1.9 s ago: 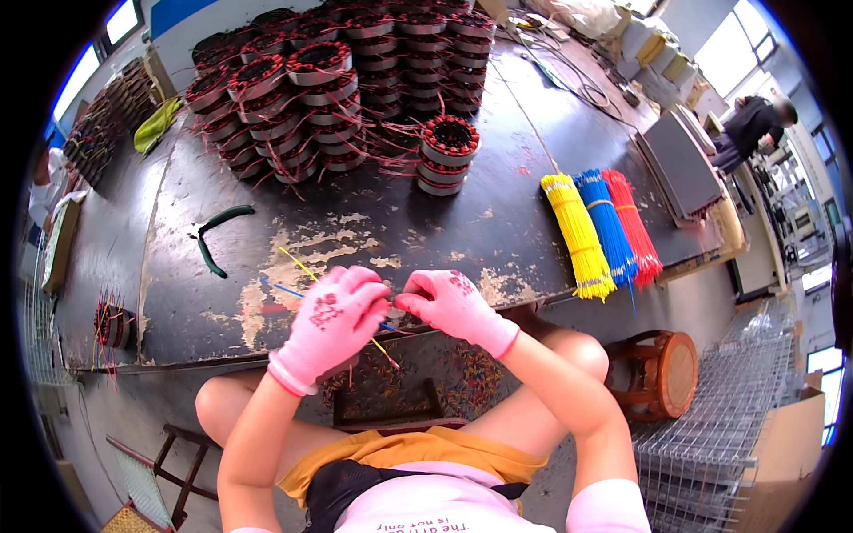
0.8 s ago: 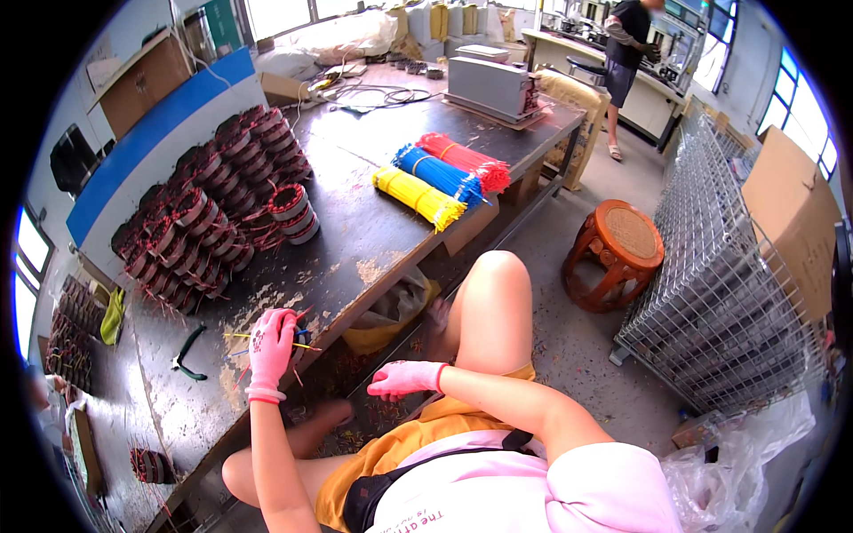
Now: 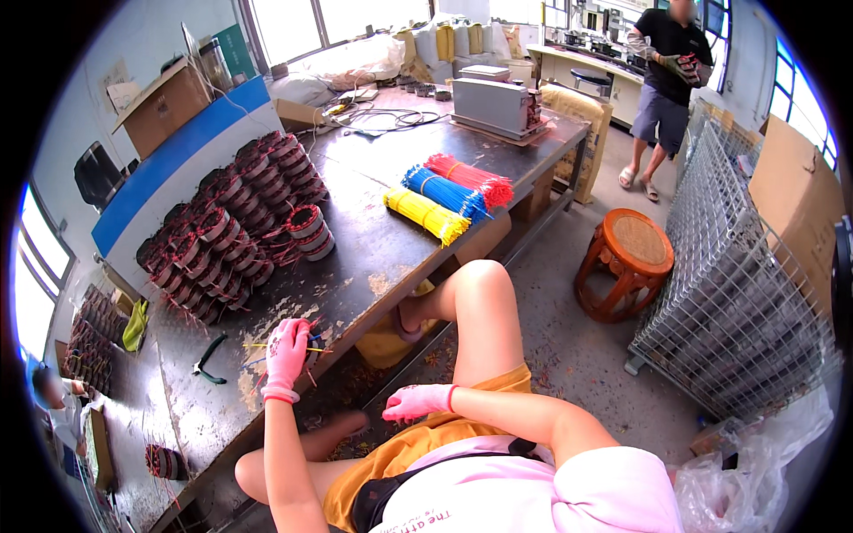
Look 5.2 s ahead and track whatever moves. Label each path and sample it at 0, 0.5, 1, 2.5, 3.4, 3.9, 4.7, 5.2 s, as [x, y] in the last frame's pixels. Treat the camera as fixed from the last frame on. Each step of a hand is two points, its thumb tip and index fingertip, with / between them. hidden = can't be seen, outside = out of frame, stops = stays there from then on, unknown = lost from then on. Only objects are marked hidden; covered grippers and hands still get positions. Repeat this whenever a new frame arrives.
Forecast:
wound motor stator with coloured leads: [307, 344] [299, 351] [299, 351] [292, 356] [294, 357] [294, 355] stops
green-handled wire cutters: [203, 362] [203, 362] [212, 368] [352, 337] [339, 334] [332, 315] [333, 312] [326, 309]
left hand: [304, 327]/[304, 325] [232, 338]/[228, 342] [214, 387]/[211, 395] [309, 379]/[294, 332] [308, 380]/[293, 333] [314, 366]/[283, 332] unknown
right hand: [383, 417]/[394, 419] [387, 424]/[394, 426] [354, 422]/[356, 423] [358, 352]/[368, 364] [345, 347]/[358, 360] [338, 323]/[352, 340] [338, 319]/[354, 335] [331, 319]/[345, 334]

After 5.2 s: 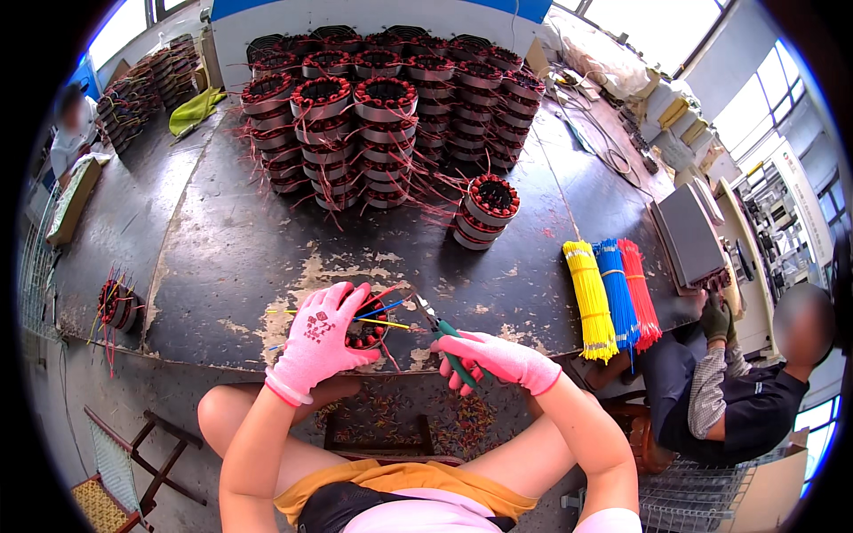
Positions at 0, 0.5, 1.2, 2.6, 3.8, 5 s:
wound motor stator with coloured leads: [364, 324] [363, 324] hidden [358, 320] [349, 310] [206, 324]
green-handled wire cutters: [448, 337] [452, 343] [449, 341] [438, 334] [428, 334] [256, 256]
right hand: [440, 343]/[433, 354] [447, 351]/[440, 362] [443, 348]/[439, 359] [431, 335]/[427, 350] [423, 327]/[414, 347] [479, 301]/[478, 264]

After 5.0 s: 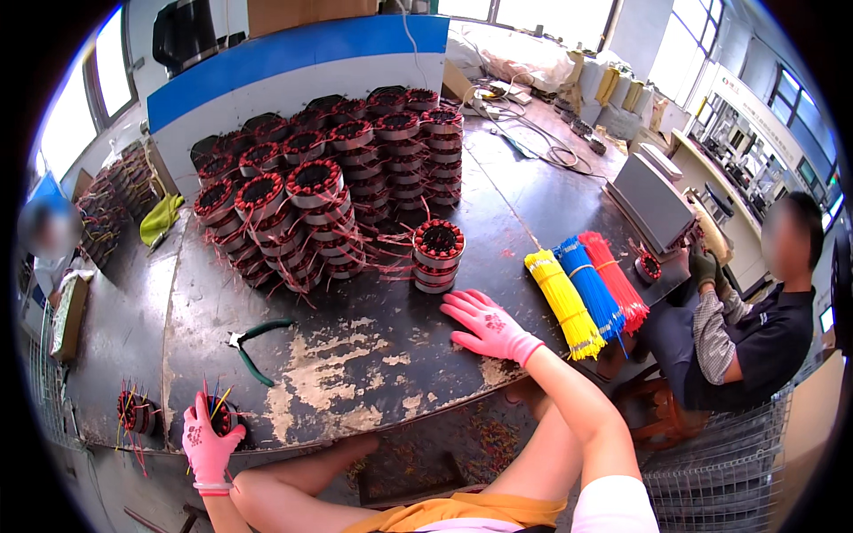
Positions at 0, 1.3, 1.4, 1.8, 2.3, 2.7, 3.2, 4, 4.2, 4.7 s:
wound motor stator with coloured leads: [219, 417] [126, 402] [126, 403] [125, 403] [120, 411] stops
wound motor stator: [439, 243] [439, 243] [439, 243] [439, 243] [439, 240] [411, 308] [387, 374] [389, 381] [380, 386] [376, 390]
left hand: [238, 436]/[196, 393] [143, 415]/[110, 385] [144, 416]/[110, 385] [136, 404]/[112, 385] [251, 419]/[237, 386] [317, 402]/[302, 375] [409, 394]/[402, 368] [407, 401]/[406, 375] [392, 415]/[397, 393] [385, 416]/[393, 396]
right hand: [454, 337]/[443, 304] [464, 351]/[459, 321] [463, 352]/[458, 322] [465, 350]/[460, 322] [459, 263]/[452, 234] [415, 346]/[421, 326] [495, 350]/[502, 332] [594, 340]/[601, 340] [611, 349]/[615, 349] [590, 347]/[601, 351]

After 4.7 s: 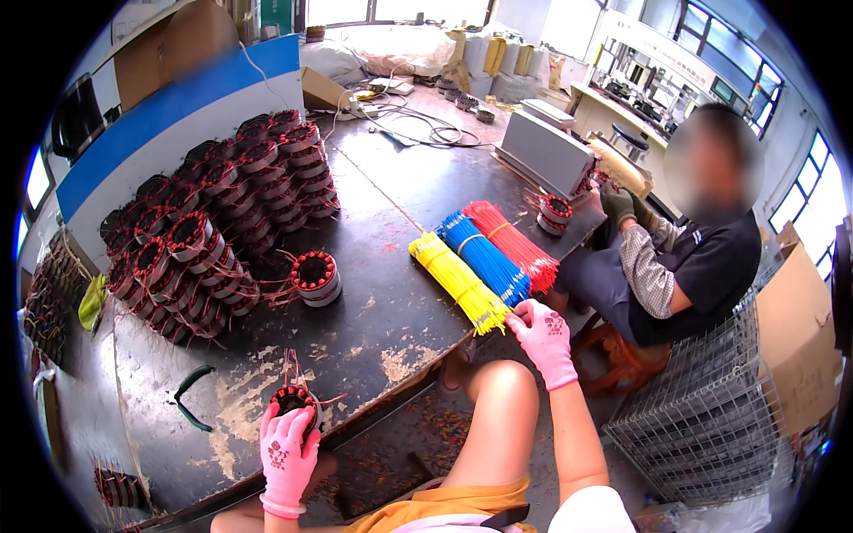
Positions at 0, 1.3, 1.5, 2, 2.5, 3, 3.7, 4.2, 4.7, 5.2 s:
yellow lead wire: [472, 282] [271, 442] [270, 419] [279, 427] [285, 429] [283, 438] [295, 432] [291, 437] stops
left hand: [313, 434]/[310, 413] [312, 442]/[310, 427] [291, 402]/[290, 389] [305, 403]/[302, 390] [311, 403]/[305, 390] [322, 407]/[318, 399] [337, 414]/[332, 405] stops
right hand: [504, 318]/[518, 319] [362, 413]/[359, 398] [335, 430]/[336, 409] [332, 399]/[332, 398] [339, 403]/[334, 403] [336, 395]/[329, 391] [336, 392]/[338, 397] [340, 401]/[349, 417] [340, 400]/[348, 401] [346, 401]/[348, 413]

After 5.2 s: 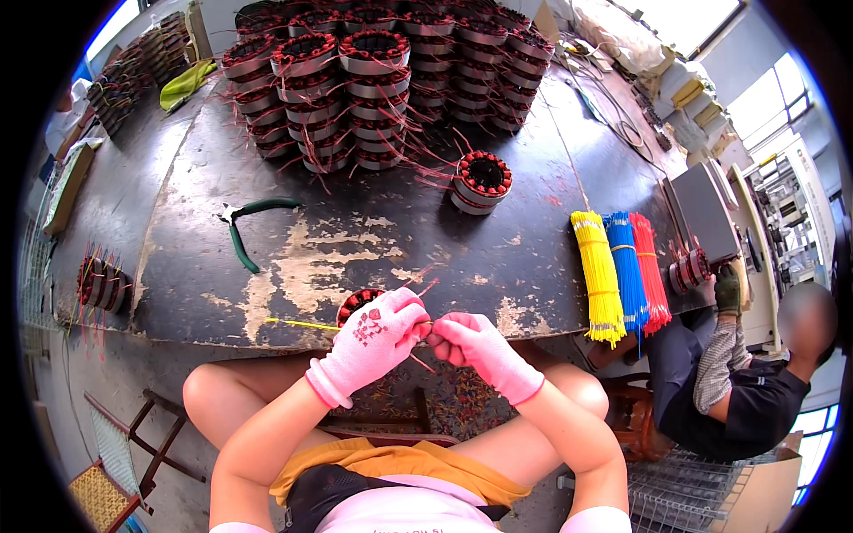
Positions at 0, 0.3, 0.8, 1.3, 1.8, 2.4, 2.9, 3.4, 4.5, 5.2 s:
blue lead wire: hidden hidden hidden hidden hidden hidden hidden hidden [622, 294] [341, 314]
left hand: [419, 331]/[419, 322] [417, 332]/[420, 322] [414, 332]/[413, 324] [412, 335]/[414, 324] [413, 337]/[415, 328] [413, 332]/[415, 325] [415, 336]/[416, 329] [416, 332]/[414, 325] [383, 303]/[385, 286] [382, 314]/[387, 294]
right hand: [435, 325]/[426, 337] [440, 332]/[441, 321] [447, 353]/[457, 332] [434, 341]/[434, 321] [431, 333]/[437, 330] [443, 334]/[443, 320] [438, 324]/[427, 341] [466, 318]/[472, 320] [628, 340]/[627, 357] [420, 312]/[422, 304]

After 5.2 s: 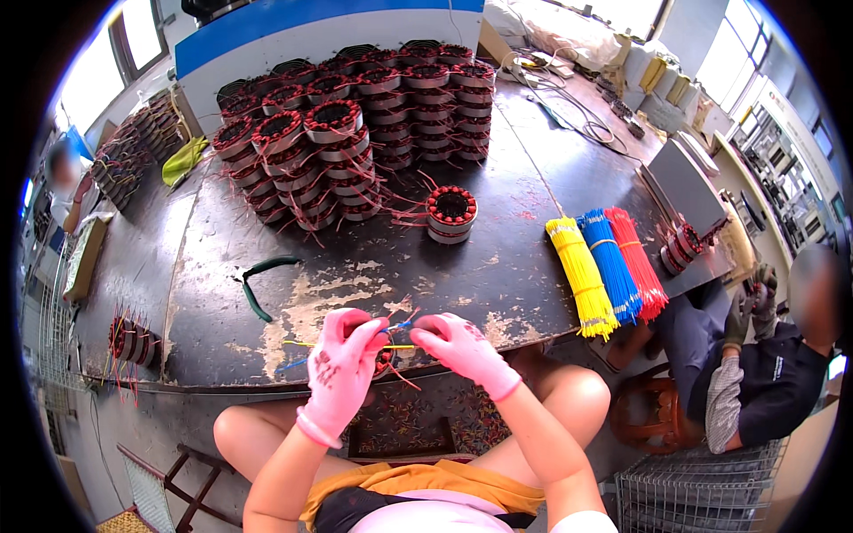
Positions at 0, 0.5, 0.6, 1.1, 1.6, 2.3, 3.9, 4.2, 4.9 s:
left hand: [380, 340]/[380, 321] [402, 340]/[401, 330] [402, 341]/[401, 331] [408, 350]/[406, 338] [416, 351]/[414, 341] [414, 351]/[413, 342] [418, 356]/[415, 347] stops
right hand: [416, 336]/[420, 330] [426, 345]/[427, 336] [428, 344]/[428, 332] [426, 337]/[421, 329] [434, 352]/[427, 324] [433, 347]/[427, 336] [431, 355]/[433, 351] [469, 373]/[484, 375] [431, 347]/[438, 344]

